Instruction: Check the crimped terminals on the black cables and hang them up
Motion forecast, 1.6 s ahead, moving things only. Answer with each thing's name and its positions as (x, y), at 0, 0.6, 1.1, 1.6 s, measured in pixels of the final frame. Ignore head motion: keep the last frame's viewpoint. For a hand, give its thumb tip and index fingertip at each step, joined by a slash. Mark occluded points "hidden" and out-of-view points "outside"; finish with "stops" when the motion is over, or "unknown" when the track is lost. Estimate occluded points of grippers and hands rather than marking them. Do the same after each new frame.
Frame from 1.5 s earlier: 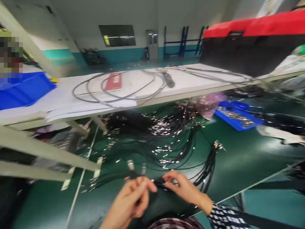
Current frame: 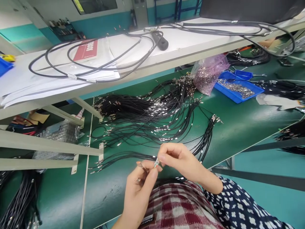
black cables with crimped metal terminals: (152, 169) (156, 162) (155, 159) (157, 159)
left hand: (155, 168)/(159, 173) (165, 159)/(165, 170) (154, 157)/(157, 165) (156, 160)/(157, 167)
right hand: (157, 158)/(162, 166) (150, 150)/(154, 154) (161, 152)/(160, 153) (162, 153)/(162, 148)

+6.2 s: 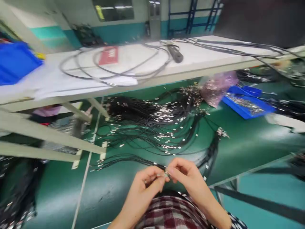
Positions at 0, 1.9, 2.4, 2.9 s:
black cables with crimped metal terminals: (164, 174) hidden (156, 181) (157, 179)

